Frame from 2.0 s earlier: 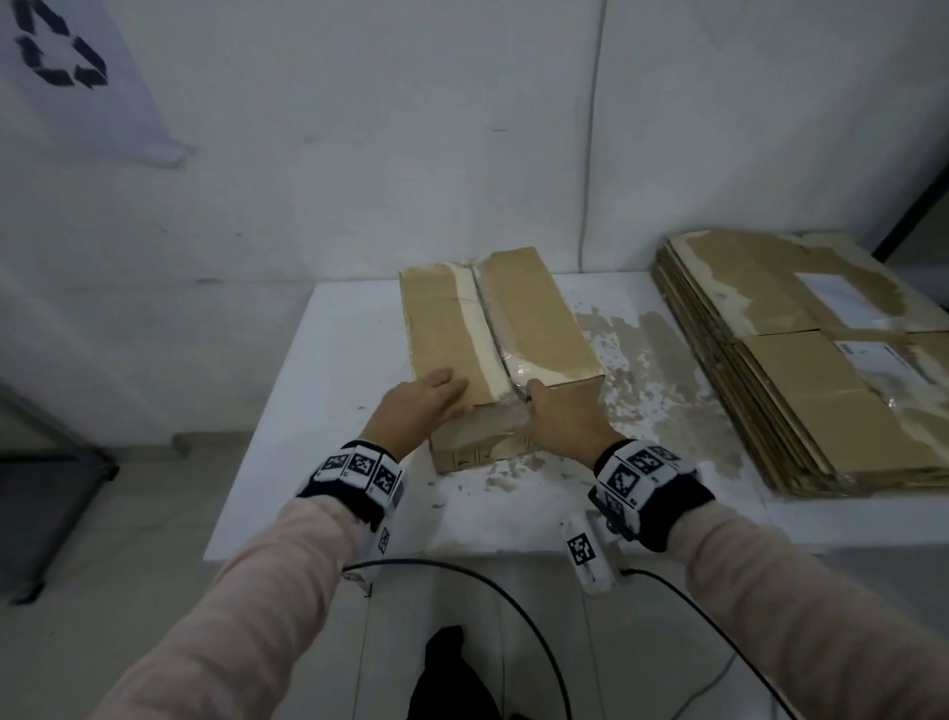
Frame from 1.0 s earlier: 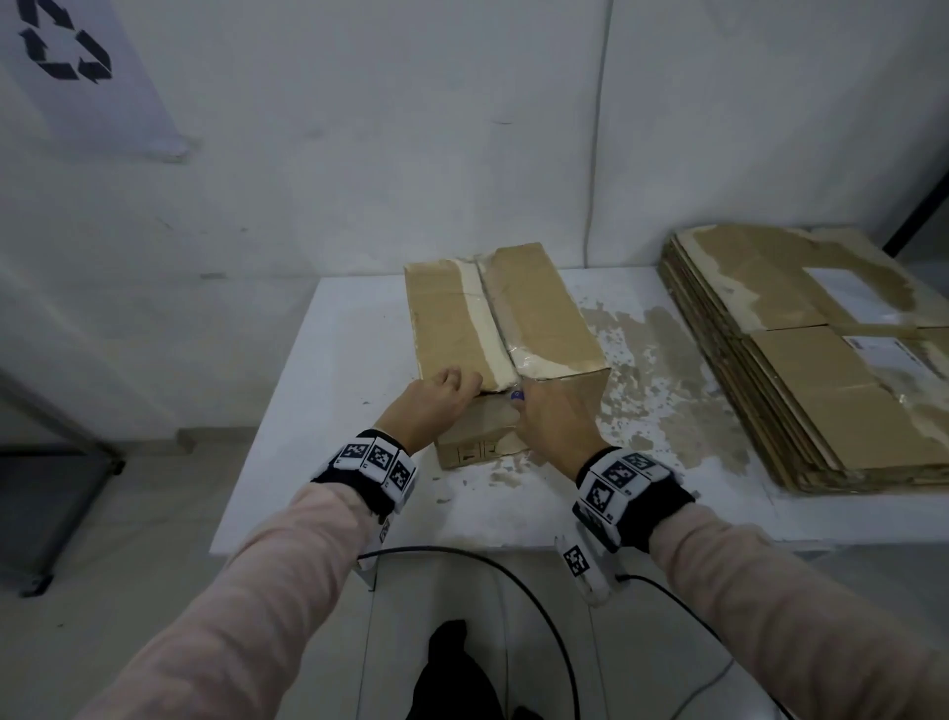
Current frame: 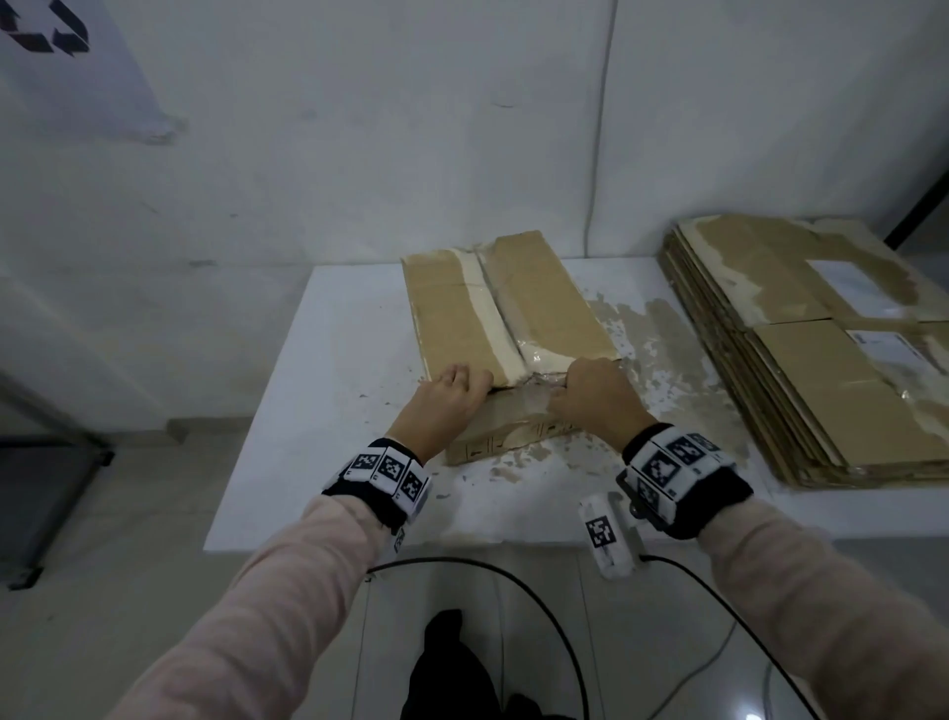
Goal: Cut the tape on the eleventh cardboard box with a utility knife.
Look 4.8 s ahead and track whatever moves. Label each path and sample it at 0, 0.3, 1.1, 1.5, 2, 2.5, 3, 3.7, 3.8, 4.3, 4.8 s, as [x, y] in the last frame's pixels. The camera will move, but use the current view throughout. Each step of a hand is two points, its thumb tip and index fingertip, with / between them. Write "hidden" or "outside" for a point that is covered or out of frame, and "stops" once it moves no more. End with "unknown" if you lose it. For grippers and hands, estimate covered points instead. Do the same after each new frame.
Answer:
blue utility knife: [558, 383] [570, 379] [561, 380] [553, 366] [586, 306] [510, 361] [591, 321] [589, 340] [583, 348] hidden hidden
left hand: [460, 398]/[475, 386] [501, 356]/[484, 371] [520, 344]/[522, 338] [524, 349]/[528, 333] [541, 383]/[536, 344] [396, 377]/[425, 361] [489, 404]/[500, 386] [555, 415]/[532, 379] [544, 410]/[526, 399] [458, 446]/[478, 423] [461, 446]/[484, 419]
right hand: [567, 397]/[578, 398] [573, 389]/[592, 393] [558, 384]/[575, 401] [556, 376]/[568, 389] [582, 311]/[594, 321] [509, 360]/[521, 370] [593, 325]/[596, 333] [587, 343]/[595, 352] [583, 349]/[593, 361] [554, 409]/[569, 427] [550, 396]/[571, 407]

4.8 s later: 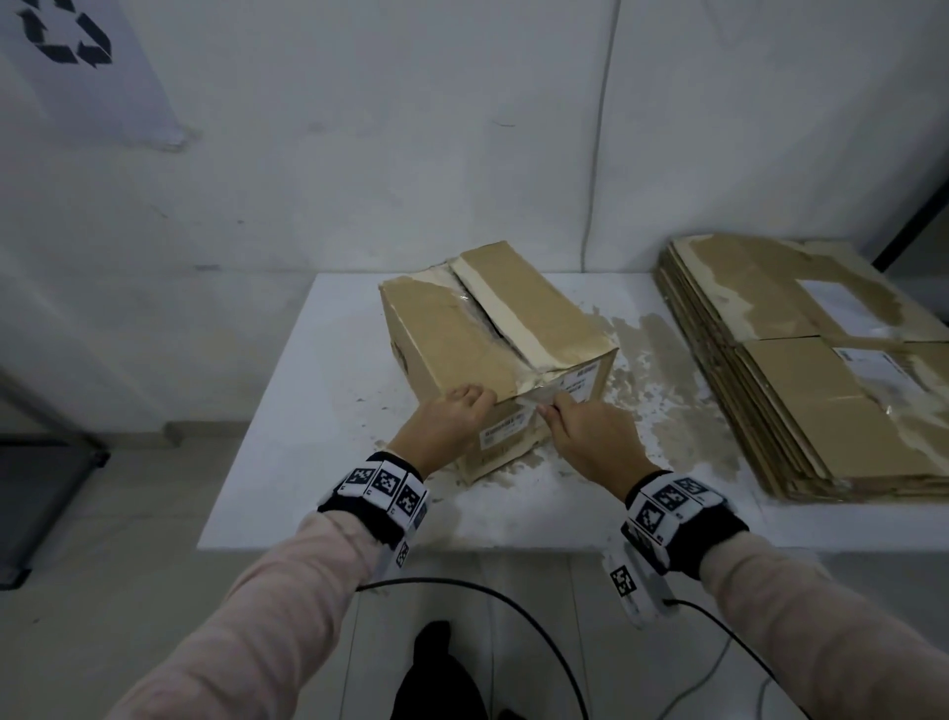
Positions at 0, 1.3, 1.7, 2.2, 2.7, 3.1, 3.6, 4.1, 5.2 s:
taped cardboard box with shipping labels: [497, 353] [451, 340] [447, 336] [448, 330] [457, 325] [458, 323] [450, 330] [437, 325] [435, 325]
blue utility knife: hidden hidden hidden [511, 372] [508, 378] [485, 369] hidden hidden [448, 380]
left hand: [455, 448]/[478, 423] [396, 435]/[414, 411] [409, 399]/[421, 393] [481, 354]/[487, 344] [501, 358]/[496, 362] [497, 357]/[498, 359] [445, 381]/[439, 383] [443, 368]/[433, 380] [425, 382]/[431, 377]
right hand: [543, 401]/[564, 413] [464, 385]/[486, 399] [470, 392]/[495, 410] [529, 381]/[535, 415] [524, 390]/[524, 415] [497, 373]/[501, 391] [485, 379]/[487, 391] [482, 388]/[482, 398] [453, 381]/[468, 400]

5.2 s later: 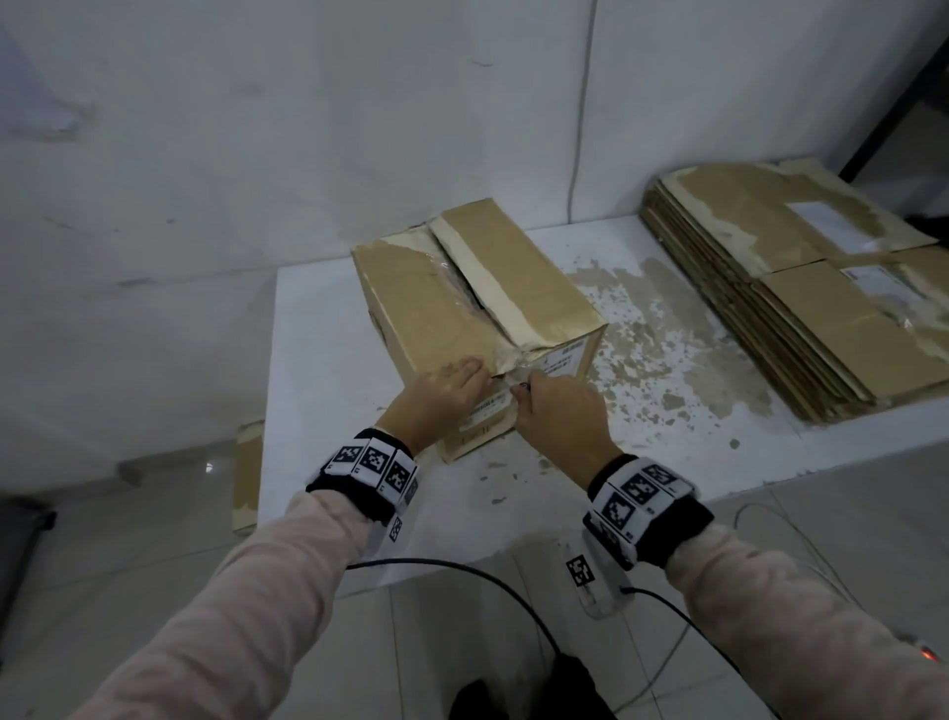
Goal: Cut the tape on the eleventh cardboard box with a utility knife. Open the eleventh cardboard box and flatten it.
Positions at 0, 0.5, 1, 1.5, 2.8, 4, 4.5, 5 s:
taped cardboard box with shipping labels: [477, 318] [473, 312] [468, 309] [473, 305] [492, 299] [462, 312] [464, 340] [477, 341]
blue utility knife: [520, 382] [522, 370] [524, 360] [624, 351] [617, 395] stops
left hand: [482, 385]/[482, 377] [477, 379]/[484, 369] [466, 384]/[475, 371] [463, 341]/[461, 340] [447, 311]/[450, 285] [396, 347]/[411, 351] [441, 408]/[444, 397] [396, 333]/[354, 285]
right hand: [517, 379]/[534, 396] [514, 411]/[527, 409] [511, 354]/[533, 377] [633, 352]/[638, 376] [618, 227]/[615, 190] [475, 232]/[520, 264] [446, 197]/[448, 184] [447, 294]/[401, 231]

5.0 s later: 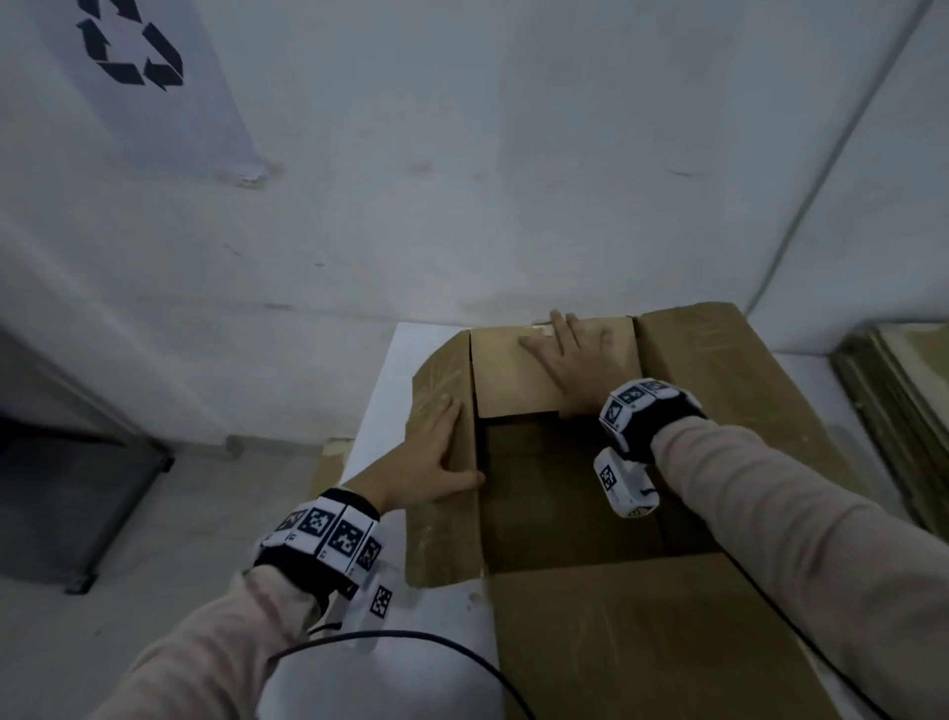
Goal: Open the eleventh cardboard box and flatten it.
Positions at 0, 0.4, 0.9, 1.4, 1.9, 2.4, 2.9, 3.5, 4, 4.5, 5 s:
taped cardboard box with shipping labels: [578, 497] [562, 448] [568, 462] [579, 482] [561, 482] [540, 464] [523, 453] [502, 444] [514, 470] [507, 496] [514, 553]
left hand: [486, 473]/[459, 395] [475, 443]/[462, 376] [476, 442]/[464, 374] [487, 482]/[470, 407] [561, 511]/[567, 395] [502, 480]/[516, 372] [431, 480]/[438, 376] [504, 417]/[493, 334] [534, 428]/[543, 346] [496, 438]/[524, 365] [407, 485]/[410, 432]
right hand: [558, 417]/[526, 335] [584, 250]/[594, 224] [620, 321]/[628, 317] [755, 492]/[788, 517] [739, 376]/[775, 386] [686, 383]/[696, 397] [680, 392]/[691, 382] [572, 366]/[579, 362] [622, 554]/[594, 482] [517, 520]/[525, 510] [620, 474]/[661, 437]

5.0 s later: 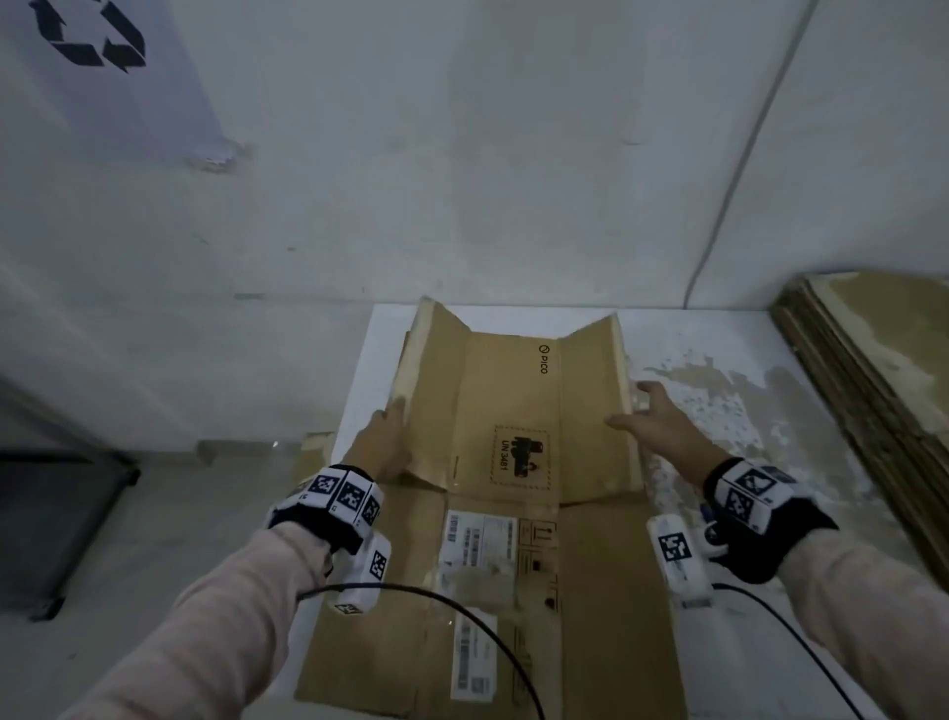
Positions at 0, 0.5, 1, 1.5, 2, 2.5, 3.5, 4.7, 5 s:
taped cardboard box with shipping labels: [507, 497] [514, 462] [519, 441] [525, 459] [530, 477] [563, 493] outside outside outside
left hand: [402, 446]/[399, 398] [501, 443]/[478, 406] [490, 413]/[480, 382] [468, 510]/[468, 487] [455, 540]/[409, 482] [408, 484]/[401, 472] outside [874, 473]/[849, 463] [655, 496]/[648, 489]
right hand: [598, 413]/[631, 381] [534, 422]/[546, 392] [513, 424]/[516, 413] [513, 477]/[512, 451] [597, 536]/[624, 496] [695, 519]/[690, 518] outside outside [819, 404]/[796, 392]

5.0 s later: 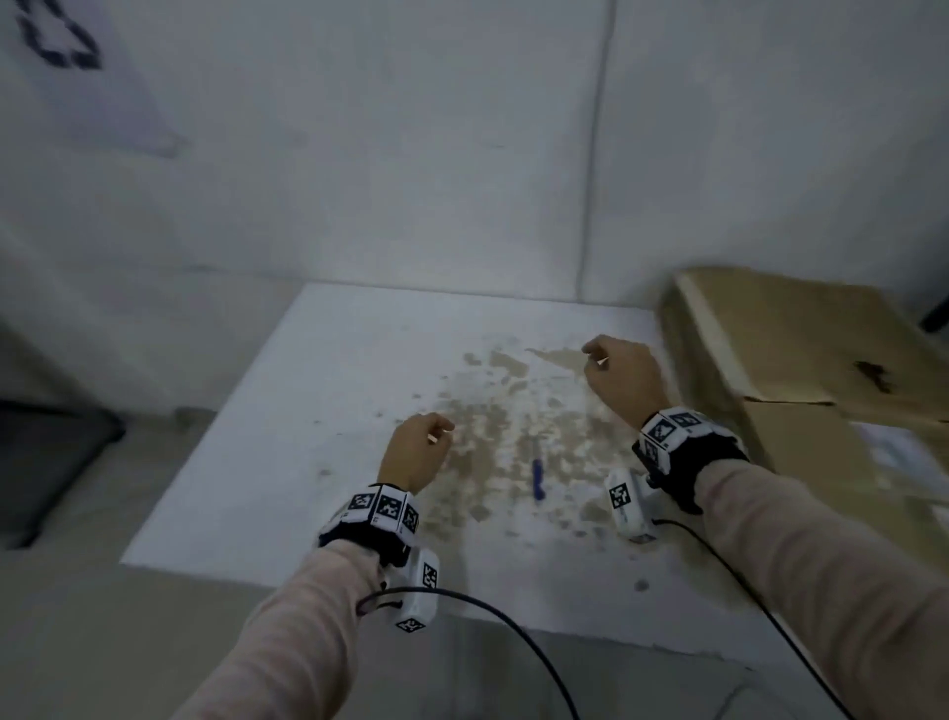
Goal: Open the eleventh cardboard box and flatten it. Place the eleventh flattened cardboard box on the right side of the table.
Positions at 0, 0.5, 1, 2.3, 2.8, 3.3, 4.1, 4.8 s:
small cardboard box with torn pale patches: [242, 443] [242, 443] [242, 443] [280, 461] [248, 438] [132, 351] [134, 285] [449, 323]
left hand: [446, 430]/[450, 427] [102, 500]/[117, 501] [45, 445]/[65, 447] [252, 460]/[243, 455] [218, 440]/[213, 436] [88, 348]/[95, 342] [85, 286]/[104, 273] [415, 368]/[399, 342]
right hand: [593, 362]/[583, 354] [260, 391]/[251, 385] [144, 329]/[143, 322] [289, 468]/[325, 474] [263, 448]/[287, 448] [142, 358]/[194, 368] [163, 295]/[211, 278] [466, 299]/[496, 265]

